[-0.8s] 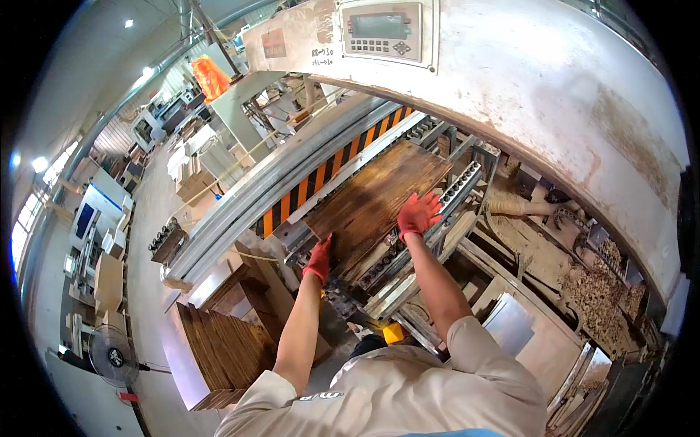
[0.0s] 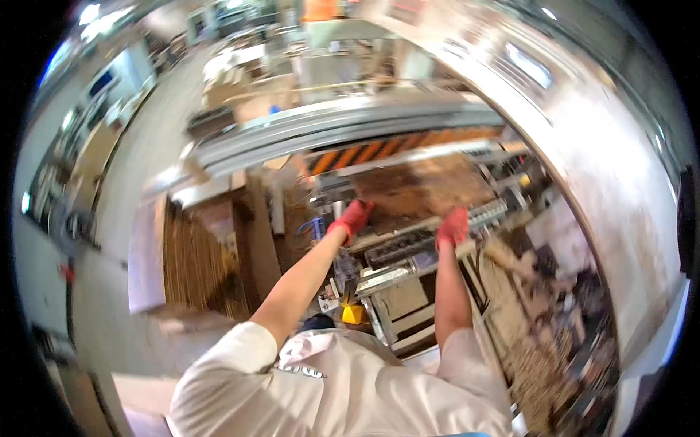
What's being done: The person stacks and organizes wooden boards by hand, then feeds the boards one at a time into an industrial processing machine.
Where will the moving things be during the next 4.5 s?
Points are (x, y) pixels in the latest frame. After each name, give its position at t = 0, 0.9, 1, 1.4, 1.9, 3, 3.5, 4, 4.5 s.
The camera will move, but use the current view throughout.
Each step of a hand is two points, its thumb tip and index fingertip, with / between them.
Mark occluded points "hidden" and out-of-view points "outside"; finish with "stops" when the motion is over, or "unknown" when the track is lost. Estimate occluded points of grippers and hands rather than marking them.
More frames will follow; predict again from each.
dark brown wood-grain board: (419, 192) (418, 189) (418, 189) (418, 189) (418, 189) (418, 189) (420, 188) (463, 244) (474, 351)
dark brown wood-grain board: (148, 253) (141, 258) (143, 257) (147, 256) (178, 287) (297, 269) (297, 270) (309, 256) (386, 205)
left hand: (366, 211)/(365, 207) (132, 303)/(126, 307) (135, 306)/(127, 309) (149, 315)/(147, 316) (193, 362)/(192, 358) (228, 303)/(235, 302) (235, 317)/(239, 316) (229, 278)/(236, 274) (330, 205)/(344, 205)
right hand: (454, 212)/(462, 210) (321, 317)/(324, 316) (273, 292)/(275, 290) (172, 279)/(177, 280) (196, 298)/(195, 297) (388, 265)/(383, 259) (421, 214)/(418, 221) (473, 287)/(471, 278) (463, 388)/(470, 382)

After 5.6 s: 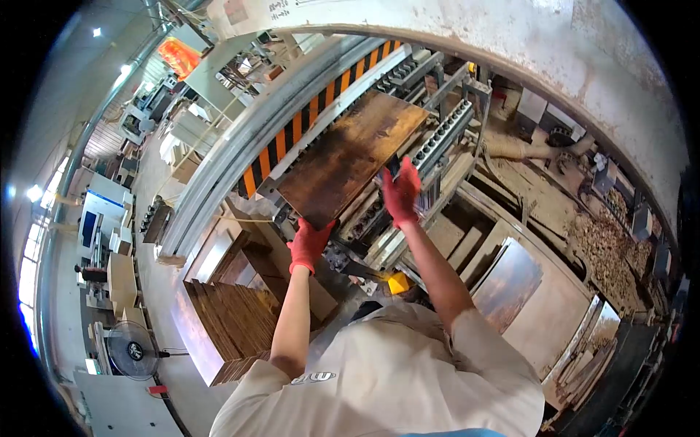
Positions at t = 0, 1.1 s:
right hand: (391, 172)/(412, 161) (405, 150)/(413, 135)

